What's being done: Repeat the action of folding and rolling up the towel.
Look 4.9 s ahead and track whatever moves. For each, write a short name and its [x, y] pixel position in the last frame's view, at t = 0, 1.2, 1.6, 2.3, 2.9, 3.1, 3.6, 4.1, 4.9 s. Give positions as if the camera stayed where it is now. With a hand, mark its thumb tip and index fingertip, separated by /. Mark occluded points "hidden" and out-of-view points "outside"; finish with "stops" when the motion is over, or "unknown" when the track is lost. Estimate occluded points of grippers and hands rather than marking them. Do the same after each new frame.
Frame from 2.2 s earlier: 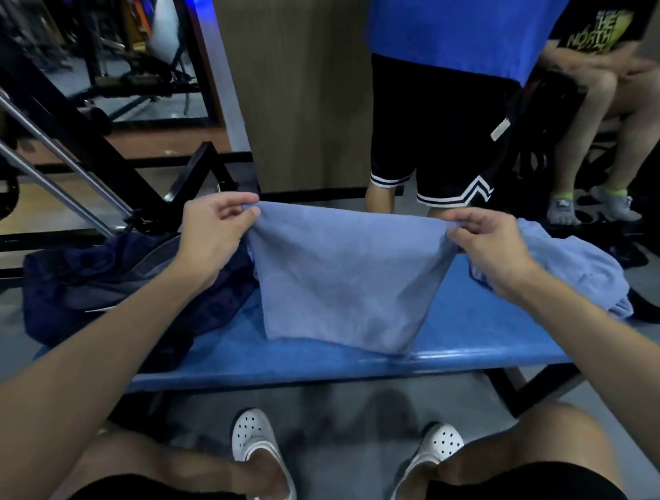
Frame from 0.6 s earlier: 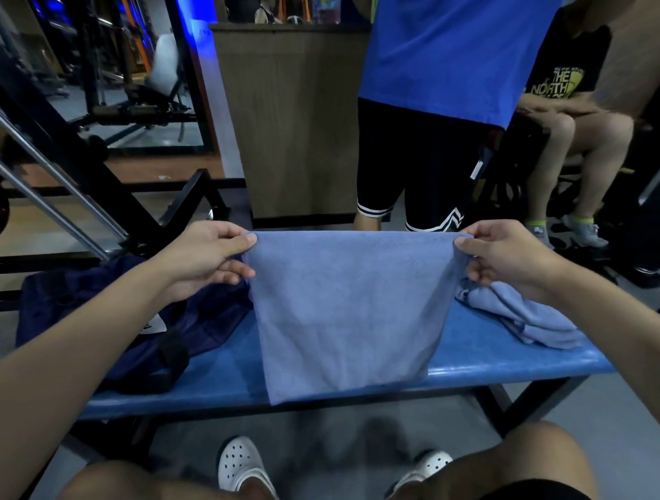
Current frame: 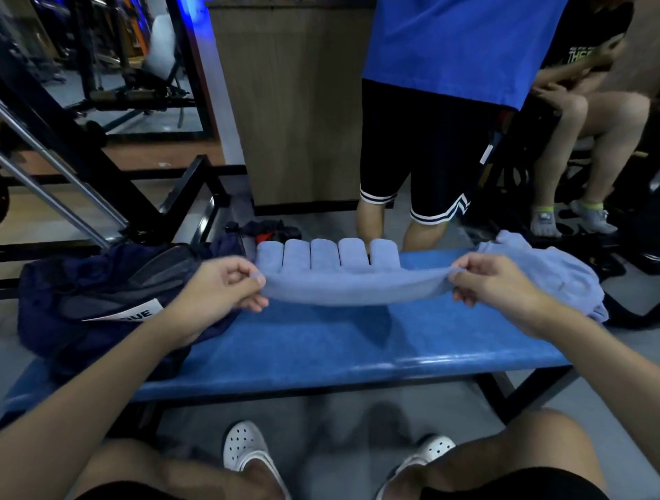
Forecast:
light blue towel: [356, 288] [345, 345] [346, 346] [346, 342] [346, 338] [345, 334] [346, 313] [343, 279] [353, 280]
left hand: [261, 279]/[259, 283] [291, 316]/[288, 307] [297, 308]/[292, 304] [292, 309]/[290, 308] [293, 295]/[279, 311] [280, 285]/[266, 306] [251, 261]/[259, 259] [236, 234]/[238, 231] [241, 228]/[244, 219]
right hand: [450, 274]/[452, 279] [397, 318]/[400, 308] [396, 308]/[398, 311] [401, 317]/[405, 316] [405, 309]/[405, 313] [413, 301]/[409, 299] [439, 249]/[439, 274] [454, 232]/[451, 235] [465, 227]/[465, 219]

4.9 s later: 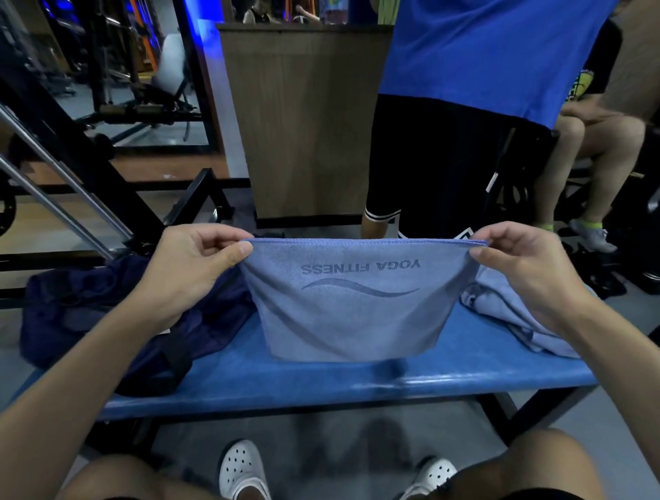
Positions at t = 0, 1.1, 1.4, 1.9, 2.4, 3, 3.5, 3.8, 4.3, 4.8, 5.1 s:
light blue towel: [358, 299] [364, 363] [357, 300] [351, 374] [350, 371] [348, 369] [348, 367] [349, 368] [346, 363] stops
left hand: [249, 246]/[253, 238] [270, 299]/[268, 306] [256, 256]/[263, 257] [265, 392]/[263, 394] [272, 347]/[275, 352] [282, 331]/[282, 342] [284, 329]/[283, 338] [286, 327]/[281, 330] [321, 358]/[324, 336] [317, 356]/[318, 330] [316, 355]/[316, 328]
right hand: [468, 249]/[467, 241] [468, 291]/[471, 302] [461, 252]/[459, 260] [446, 388]/[450, 397] [425, 349]/[428, 359] [409, 334]/[414, 341] [409, 332]/[413, 339] [411, 330]/[419, 331] [371, 352]/[377, 335] [371, 347]/[372, 331] [376, 346]/[377, 330]

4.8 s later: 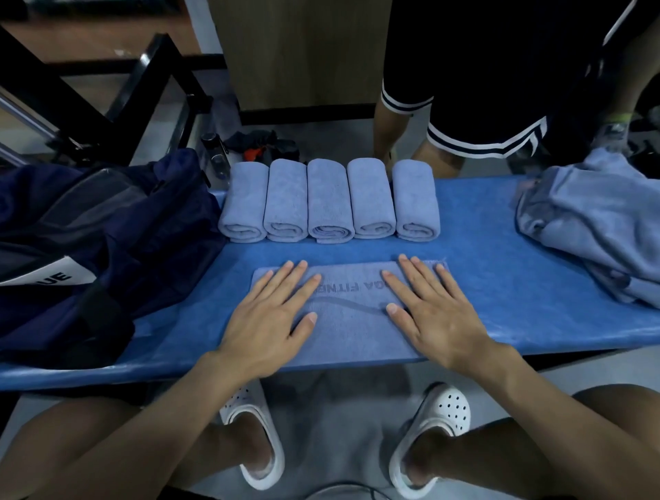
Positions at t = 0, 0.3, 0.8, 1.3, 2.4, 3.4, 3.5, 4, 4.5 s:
light blue towel: [351, 313] [352, 315] [344, 325] [346, 330] [334, 326] [332, 315] [332, 314] [330, 317] [329, 326]
left hand: [313, 311]/[315, 273] [312, 311]/[312, 270] [320, 331]/[321, 287] [341, 333]/[338, 294] [313, 312]/[306, 299] [290, 266]/[288, 265] [289, 265]/[288, 265] [292, 265]/[291, 254] [283, 299]/[281, 288]
right hand: [391, 300]/[391, 272] [398, 299]/[398, 270] [390, 308]/[402, 296] [385, 306]/[391, 294] [350, 292]/[343, 267] [358, 266]/[361, 260] [363, 267]/[368, 264] [363, 261]/[367, 256] [365, 295]/[371, 289]

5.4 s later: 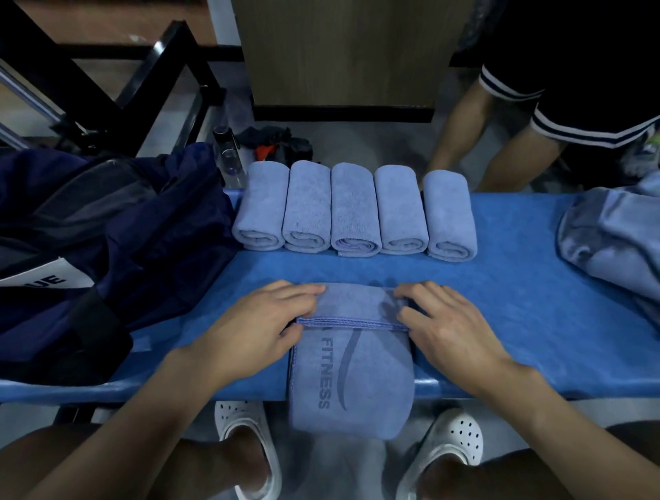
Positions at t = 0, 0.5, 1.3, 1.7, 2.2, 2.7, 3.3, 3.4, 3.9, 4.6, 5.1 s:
light blue towel: [352, 358] [351, 357] [352, 356] [354, 343] [353, 354] [353, 322] [354, 338] [354, 340] [345, 323] [289, 187] [285, 183]
left hand: [298, 323]/[298, 325] [324, 322]/[299, 324] [319, 326]/[316, 290] [324, 303]/[326, 276] [329, 320]/[330, 290] [325, 301]/[325, 257] [335, 337]/[329, 321] [337, 356]/[340, 309] [325, 344]/[321, 280] [278, 148]/[267, 169] [265, 156]/[264, 156]
right hand: [419, 313]/[409, 319] [396, 317]/[400, 324] [381, 328]/[395, 301] [391, 305]/[396, 283] [393, 327]/[391, 303] [385, 310]/[388, 269] [386, 332]/[384, 306] [383, 345]/[377, 293] [369, 350]/[383, 315] [296, 173]/[313, 160] [279, 177]/[281, 156]

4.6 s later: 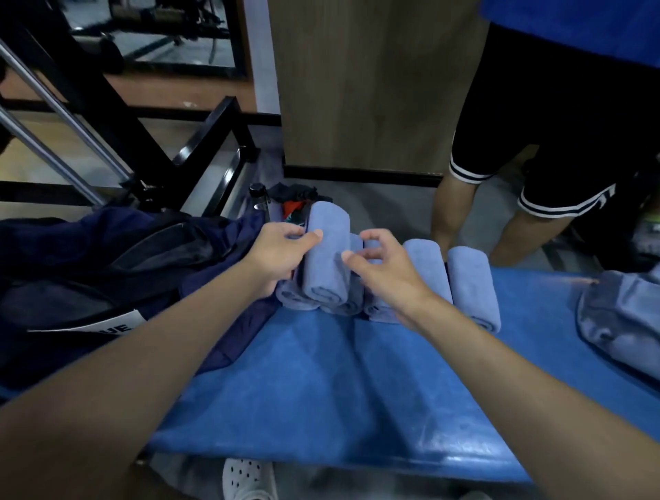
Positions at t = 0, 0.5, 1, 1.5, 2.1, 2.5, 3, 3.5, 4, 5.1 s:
light blue towel: [327, 253] [321, 246] [320, 252] [320, 235] stops
light blue towel: [623, 314] [623, 314] [623, 314] [623, 314] [623, 314] outside outside [648, 286] [428, 386] [410, 388]
left hand: [328, 228]/[315, 242] [310, 227]/[309, 227] [313, 235]/[309, 224] [384, 226]/[393, 225] outside [637, 323]/[629, 327] outside [594, 203]/[606, 201] [355, 321]/[361, 320] [334, 352]/[331, 356]
right hand: [342, 249]/[355, 237] [324, 249]/[326, 230] [322, 256]/[325, 235] [420, 283]/[414, 268] outside outside outside outside [526, 369]/[532, 384] [531, 397]/[539, 412]

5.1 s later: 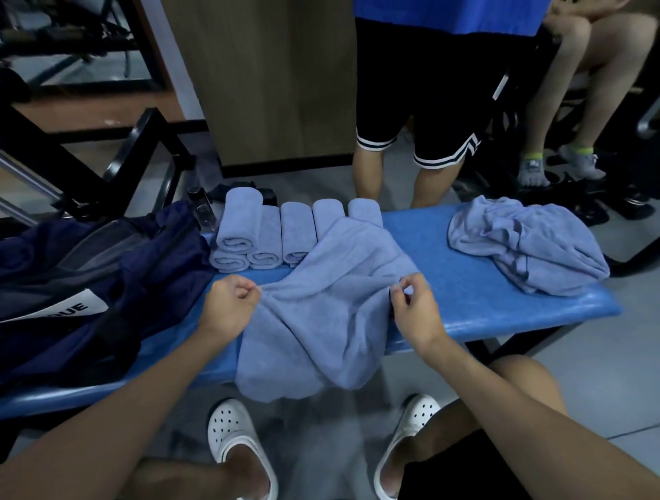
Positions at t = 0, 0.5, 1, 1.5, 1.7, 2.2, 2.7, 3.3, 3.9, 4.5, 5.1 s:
light blue towel: [328, 309] [314, 309] [311, 309] [304, 312] [311, 287] [297, 257] [301, 260] [317, 272] [310, 236] [318, 326] [321, 332]
left hand: [257, 289]/[255, 293] [252, 274]/[257, 273] [247, 272]/[252, 270] [203, 231]/[206, 226] [176, 195]/[180, 193] [132, 194]/[129, 175] [124, 195]/[118, 179] [139, 195]/[157, 206] [163, 231]/[171, 235] [225, 326]/[231, 340] [249, 296]/[248, 281]
right hand: [394, 284]/[399, 292] [379, 324]/[375, 312] [351, 341]/[364, 350] [417, 236]/[416, 248] [426, 194]/[421, 199] [421, 184]/[416, 163] [440, 174]/[432, 179] [454, 172]/[457, 189] [430, 207]/[436, 218] [397, 316]/[408, 335] [370, 278]/[372, 272]

